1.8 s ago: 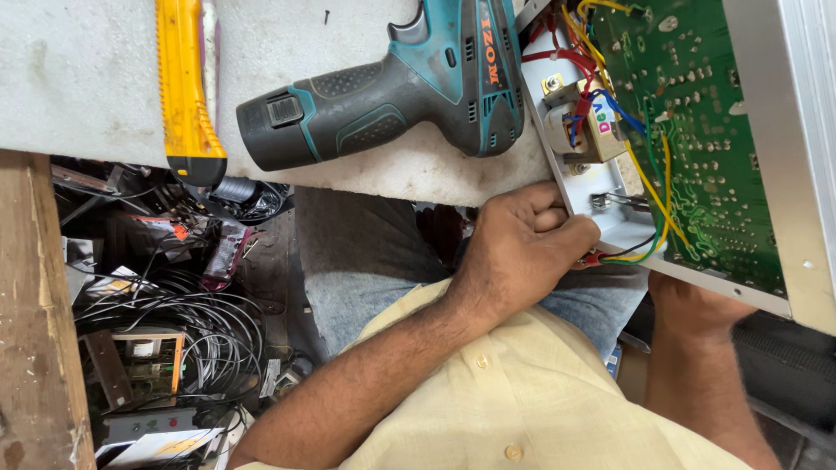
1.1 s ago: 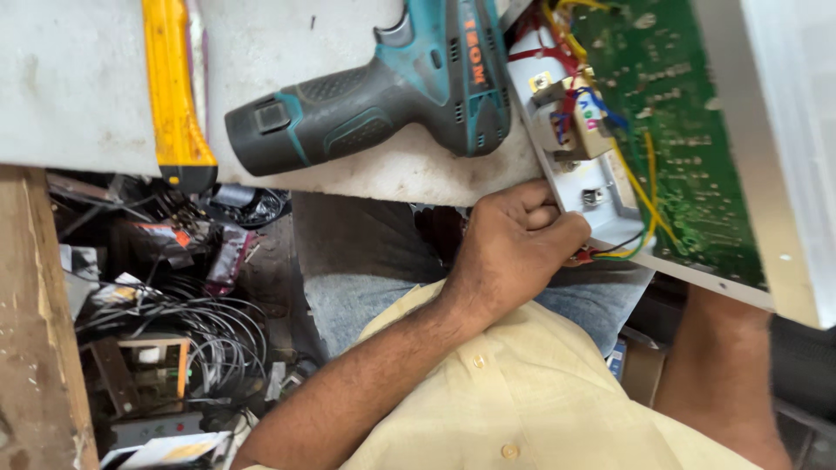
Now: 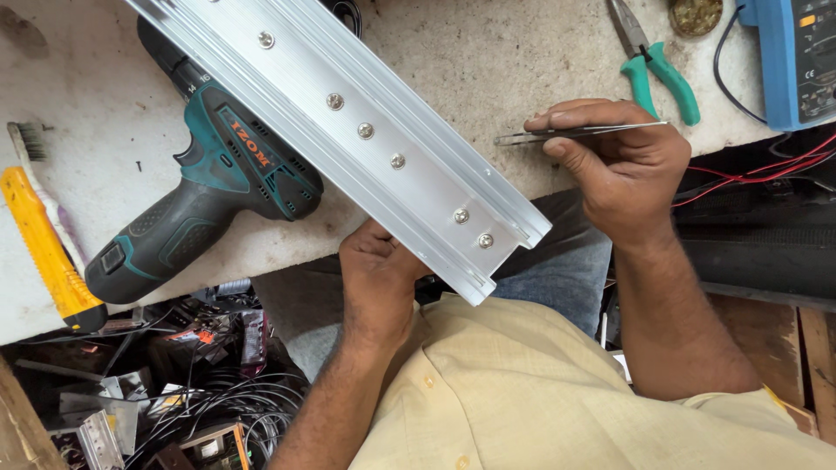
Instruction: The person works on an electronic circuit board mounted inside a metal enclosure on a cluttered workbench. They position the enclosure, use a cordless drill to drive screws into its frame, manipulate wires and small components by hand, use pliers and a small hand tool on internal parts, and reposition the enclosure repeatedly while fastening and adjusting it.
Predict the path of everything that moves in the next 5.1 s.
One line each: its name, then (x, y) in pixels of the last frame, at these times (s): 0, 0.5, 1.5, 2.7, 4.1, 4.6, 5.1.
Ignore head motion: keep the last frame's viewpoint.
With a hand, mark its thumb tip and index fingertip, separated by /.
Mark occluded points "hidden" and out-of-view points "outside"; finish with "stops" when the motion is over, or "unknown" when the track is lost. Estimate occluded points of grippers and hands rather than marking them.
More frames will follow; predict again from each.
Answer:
metal enclosure with green circuit board: (350, 115) (350, 123) (368, 115) (476, 121) stops
metal tweezers: (584, 132) (581, 137) (583, 131) (504, 181) (501, 182) stops
left hand: (427, 232)/(433, 225) (426, 234)/(434, 228) (431, 227)/(442, 213) (449, 231)/(457, 213) stops
right hand: (550, 142)/(564, 120) (547, 144)/(561, 134) (548, 134)/(561, 124) (512, 123)/(524, 98) (509, 128)/(522, 92) stops

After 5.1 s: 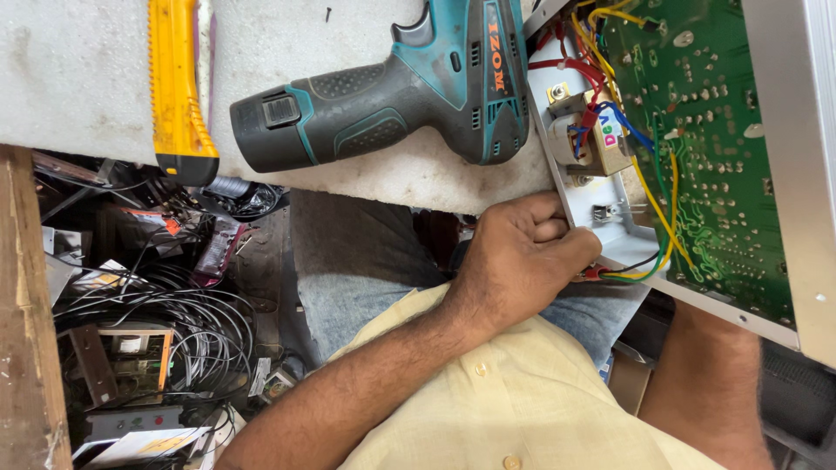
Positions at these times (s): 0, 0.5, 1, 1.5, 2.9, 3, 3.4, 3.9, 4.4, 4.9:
right hand: (672, 171)/(718, 136) (669, 204)/(718, 165) (626, 260)/(653, 215) (617, 258)/(639, 214) (624, 264)/(631, 229) (618, 259)/(624, 233) (643, 249)/(662, 219) (680, 203)/(708, 166) (639, 262)/(658, 227) (622, 261)/(636, 227)

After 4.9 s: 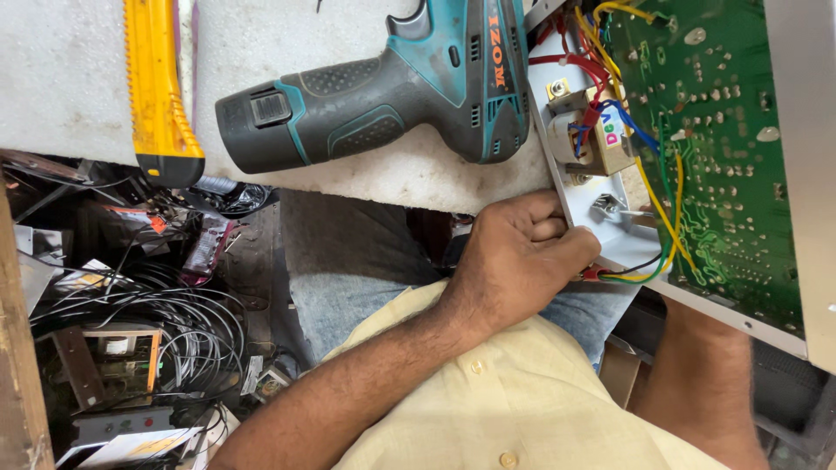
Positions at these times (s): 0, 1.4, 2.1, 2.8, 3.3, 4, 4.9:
right hand: (618, 259)/(633, 225) (608, 253)/(620, 219) (609, 248)/(621, 215) (619, 233)/(632, 198) (689, 195)/(700, 162) (660, 253)/(657, 223) (675, 249)/(656, 222)

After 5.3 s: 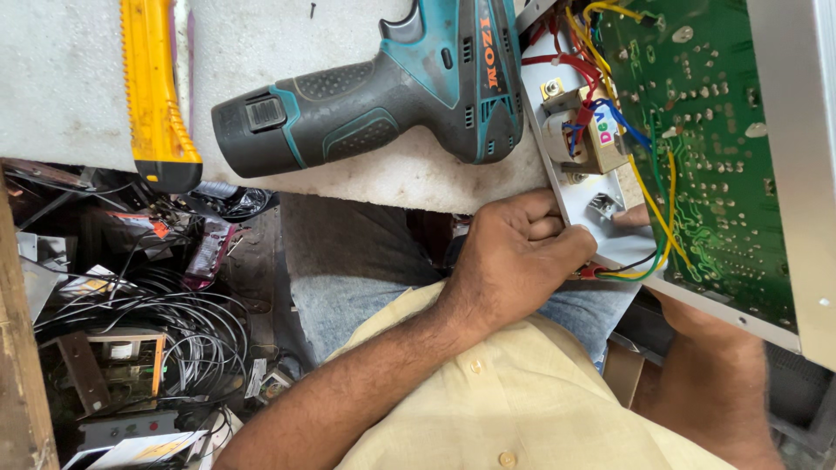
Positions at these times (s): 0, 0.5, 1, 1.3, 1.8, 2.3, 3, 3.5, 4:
metal enclosure with green circuit board: (679, 146) (680, 145) (681, 146) (679, 147) (711, 120) (704, 127) (717, 121) (713, 130) (713, 130)
left hand: (585, 238)/(591, 222) (585, 238)/(591, 219) (586, 239)/(591, 225) (586, 240)/(593, 222) (597, 239)/(588, 233) (573, 226)/(559, 226) (577, 221)/(550, 218) (527, 229)/(523, 206) (415, 131)/outside
right hand: (643, 236)/(636, 217) (621, 241)/(633, 216) (605, 251)/(621, 224) (606, 259)/(629, 214) (824, 273)/(783, 226) (807, 162)/(825, 136) (661, 261)/(673, 225) (558, 271)/(549, 260) (545, 253)/(594, 221)

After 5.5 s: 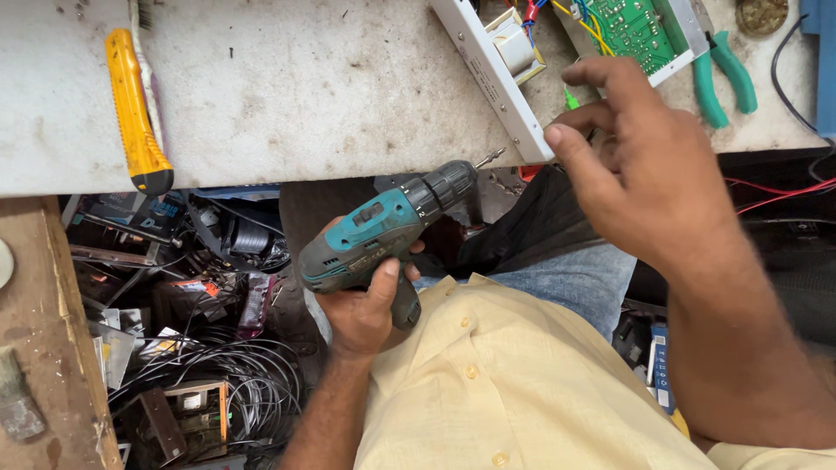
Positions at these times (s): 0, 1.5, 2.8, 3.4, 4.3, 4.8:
metal enclosure with green circuit board: (564, 39) (556, 17) (558, 31) (553, 37) (547, 39) (546, 43)
teal and black cordless drill: (372, 242) (366, 247) (360, 259) (360, 245) stops
left hand: (394, 263)/(362, 219) (387, 272)/(370, 229) (385, 281)/(366, 234) (377, 268)/(366, 226) (370, 257)/(361, 218) (369, 258)/(360, 219)
right hand: (550, 134)/(575, 70) (557, 126)/(518, 109) (536, 122)/(524, 106) (517, 101)/(513, 112) (494, 137)/(540, 135) (498, 140)/(539, 134)

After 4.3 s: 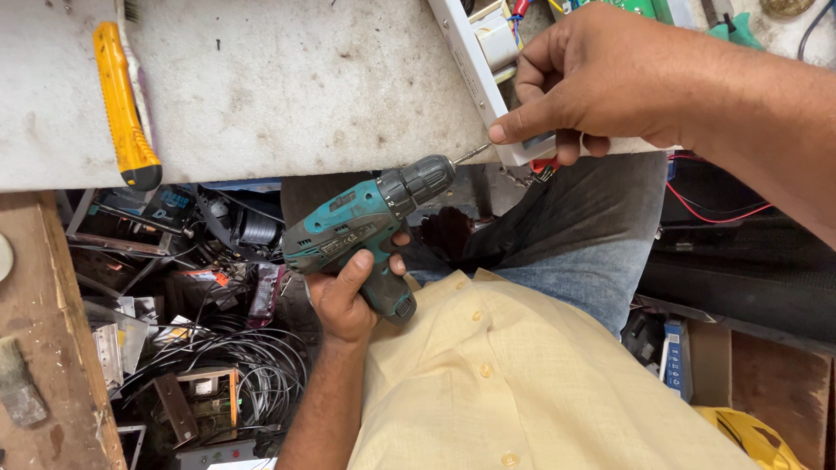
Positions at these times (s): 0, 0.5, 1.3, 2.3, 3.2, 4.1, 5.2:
metal enclosure with green circuit board: (549, 26) (548, 30) (545, 34) (556, 35) (540, 31) (540, 31) (565, 25)
teal and black cordless drill: (355, 235) (356, 236) (353, 236) (351, 231) (343, 235) (334, 252) (347, 240)
left hand: (365, 254)/(357, 214) (364, 255)/(356, 215) (369, 257)/(371, 222) (363, 251)/(368, 214) (343, 256)/(337, 213) (332, 270)/(344, 233) (346, 262)/(350, 221)
right hand: (491, 131)/(539, 129) (496, 134)/(539, 128) (495, 132)/(546, 129) (489, 137)/(542, 136) (553, 97)/(532, 81) (570, 135)/(577, 131) (546, 136)/(546, 125)

